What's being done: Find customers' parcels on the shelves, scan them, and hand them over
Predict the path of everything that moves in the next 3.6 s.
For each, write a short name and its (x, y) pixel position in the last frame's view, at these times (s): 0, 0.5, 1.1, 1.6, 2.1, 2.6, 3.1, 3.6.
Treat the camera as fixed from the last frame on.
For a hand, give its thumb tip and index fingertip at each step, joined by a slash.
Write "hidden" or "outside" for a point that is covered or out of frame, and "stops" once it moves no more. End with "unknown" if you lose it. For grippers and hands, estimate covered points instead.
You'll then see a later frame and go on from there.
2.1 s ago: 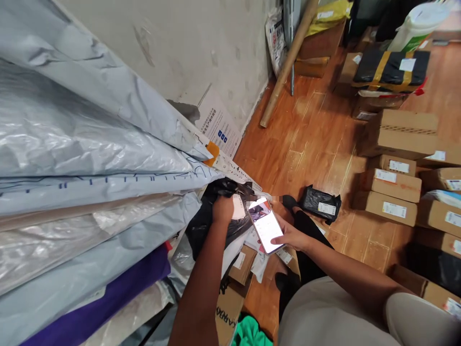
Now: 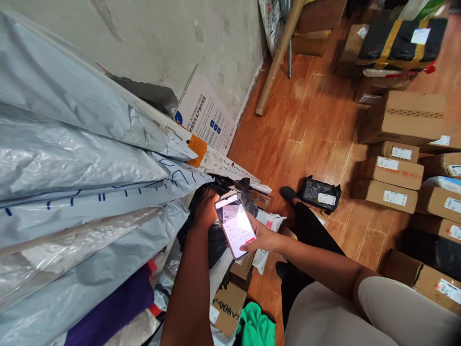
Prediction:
smartphone: (236, 226) (237, 228) (238, 230) (239, 230) (240, 231) (262, 226) (281, 211) (270, 206)
left hand: (221, 200)/(224, 190) (221, 200)/(224, 190) (219, 200)/(224, 190) (219, 200)/(224, 189) (219, 200)/(223, 190) (221, 195)/(207, 187) (220, 226)/(222, 213) (214, 203)/(212, 214)
right hand: (242, 255)/(236, 216) (243, 257)/(238, 219) (244, 261)/(239, 220) (245, 260)/(239, 218) (249, 258)/(240, 221) (272, 247)/(259, 212) (294, 229)/(281, 201) (282, 220)/(268, 196)

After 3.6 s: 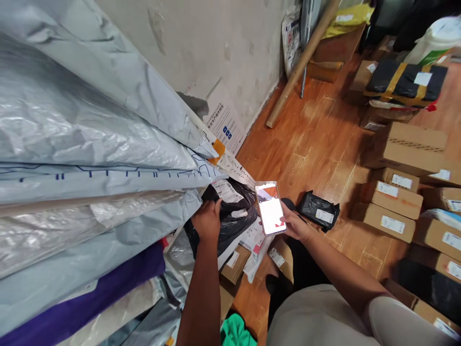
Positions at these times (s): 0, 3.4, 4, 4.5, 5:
smartphone: (270, 208) (274, 207) (263, 215) (240, 218) (239, 219)
black plastic parcel with white label: (225, 213) (218, 221) stops
left hand: (221, 199)/(217, 209) (245, 182)/(229, 184) (215, 204)/(209, 194) (212, 205)/(204, 194) (212, 205)/(204, 194)
right hand: (279, 221)/(269, 199) (289, 225)/(272, 195) (272, 209)/(261, 201) (250, 206)/(238, 207) (250, 205)/(237, 208)

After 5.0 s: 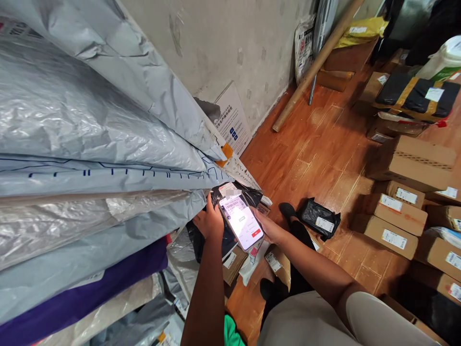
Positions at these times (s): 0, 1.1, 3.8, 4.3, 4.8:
smartphone: (241, 222) (242, 222) (255, 300) outside outside
left hand: (215, 206)/(208, 194) (215, 206)/(209, 194) (230, 332)/(243, 285) outside outside
right hand: (253, 210)/(239, 212) (250, 249)/(240, 211) (255, 329)/(254, 280) outside outside

